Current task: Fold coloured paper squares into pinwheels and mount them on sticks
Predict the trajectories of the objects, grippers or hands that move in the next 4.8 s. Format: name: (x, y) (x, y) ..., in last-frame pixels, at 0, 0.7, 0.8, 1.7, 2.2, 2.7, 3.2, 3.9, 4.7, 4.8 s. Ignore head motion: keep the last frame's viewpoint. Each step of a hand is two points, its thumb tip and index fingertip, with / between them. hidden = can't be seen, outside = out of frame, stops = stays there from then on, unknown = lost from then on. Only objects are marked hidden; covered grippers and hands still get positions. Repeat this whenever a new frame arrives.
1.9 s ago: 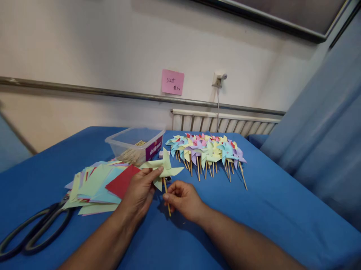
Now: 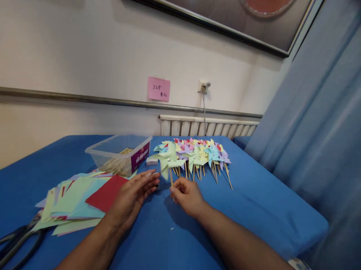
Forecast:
pale green paper pinwheel on a stick: (170, 159) (223, 158) (223, 158) (225, 163) stops
red paper square: (107, 194) (107, 194) (107, 194) (107, 194) (121, 198) (123, 198) (124, 198) (119, 190) (161, 192) (161, 192)
left hand: (154, 175)/(155, 173) (163, 182)/(163, 180) (163, 182)/(163, 180) unknown
right hand: (170, 189)/(173, 191) (227, 177)/(227, 182) (227, 177)/(227, 182) (162, 188)/(162, 187) (163, 195)/(163, 195) (160, 201)/(160, 201) (159, 204)/(157, 204) (156, 200)/(156, 204) (164, 190)/(162, 183) (164, 189)/(163, 182)

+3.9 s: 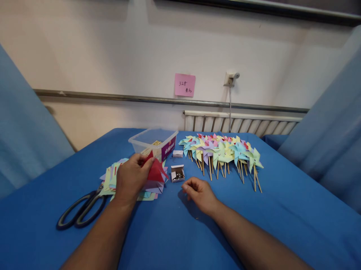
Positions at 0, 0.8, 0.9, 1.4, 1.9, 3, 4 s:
red paper square: (154, 172) (190, 178) (190, 179) (189, 182) (186, 182) (188, 176) (179, 172)
left hand: (153, 159)/(149, 163) (186, 172)/(184, 176) (187, 173)/(185, 174) (186, 174)/(178, 183) (182, 171)/(179, 178) (187, 175)/(190, 173) (179, 170)/(183, 166)
right hand: (182, 185)/(182, 190) (191, 178)/(188, 172) (191, 177)/(189, 170) (195, 173)/(191, 172) (192, 176)/(190, 174) (196, 172)/(196, 175) (192, 185)/(188, 173)

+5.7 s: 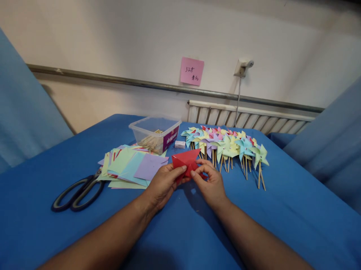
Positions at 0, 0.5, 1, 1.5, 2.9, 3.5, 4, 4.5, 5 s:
red paper square: (186, 164) (186, 163) (190, 168) (191, 186) (182, 165) (184, 166) (185, 166) stops
left hand: (189, 168)/(192, 164) (191, 169)/(193, 164) (191, 168)/(192, 163) (192, 184)/(192, 177) (182, 166)/(181, 168) (186, 169)/(184, 169) (190, 171)/(188, 174) (191, 172)/(187, 178) (191, 173)/(185, 180)
right hand: (193, 172)/(194, 176) (192, 173)/(193, 178) (200, 164)/(203, 159) (190, 179)/(193, 172) (194, 184)/(185, 170) (187, 181)/(185, 182) (193, 173)/(195, 178) stops

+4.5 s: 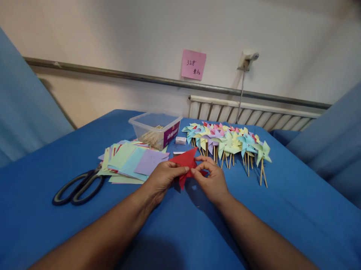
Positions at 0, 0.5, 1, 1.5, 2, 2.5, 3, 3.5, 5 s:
red paper square: (186, 164) (185, 164) (189, 177) (194, 175) (192, 169) (186, 164) (184, 164) (185, 166) (185, 169)
left hand: (192, 168)/(187, 173) (192, 169)/(185, 176) (189, 178)/(186, 180) (192, 174)/(187, 176) (195, 169)/(194, 168) (184, 164)/(184, 158) (183, 165)/(185, 158) (188, 167)/(189, 162) (191, 168)/(191, 165)
right hand: (193, 170)/(195, 175) (193, 170)/(194, 176) (193, 170)/(195, 166) (191, 170)/(196, 165) (195, 163)/(201, 160) (198, 167)/(203, 151) (189, 176)/(187, 173) (194, 171)/(195, 176) (196, 176)/(198, 179)

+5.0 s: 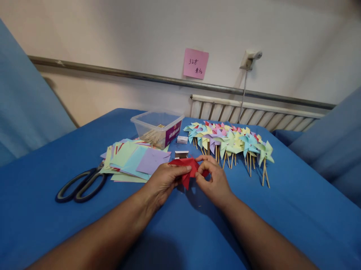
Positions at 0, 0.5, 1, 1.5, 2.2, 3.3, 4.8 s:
red paper square: (187, 168) (187, 169) (190, 171) (188, 187) (194, 164) (186, 164) (187, 164)
left hand: (193, 167)/(193, 164) (194, 168)/(193, 166) (193, 170)/(193, 169) (189, 184)/(190, 182) (194, 167)/(195, 165) (186, 163)/(189, 164) (191, 167)/(191, 163)
right hand: (198, 175)/(200, 178) (197, 175)/(199, 178) (198, 165)/(199, 163) (189, 180)/(191, 168) (198, 163)/(203, 158) (194, 166)/(199, 159) (195, 170)/(195, 174)

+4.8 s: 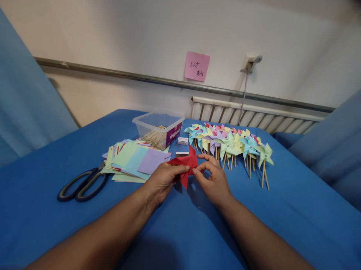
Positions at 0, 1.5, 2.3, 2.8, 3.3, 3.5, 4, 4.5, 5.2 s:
red paper square: (187, 164) (187, 165) (187, 165) (188, 165) (188, 166) (188, 166) (188, 165) (191, 168) (190, 175)
left hand: (191, 167)/(191, 164) (191, 168)/(192, 165) (191, 167)/(191, 165) (192, 168)/(193, 165) (192, 169)/(193, 165) (192, 170)/(192, 166) (192, 169)/(192, 164) (194, 172)/(195, 168) (192, 175)/(188, 175)
right hand: (195, 170)/(196, 175) (194, 170)/(195, 173) (193, 171)/(194, 175) (196, 171)/(195, 175) (196, 172)/(195, 177) (195, 172)/(195, 177) (194, 170)/(199, 172) (194, 168)/(201, 163) (191, 175)/(197, 167)

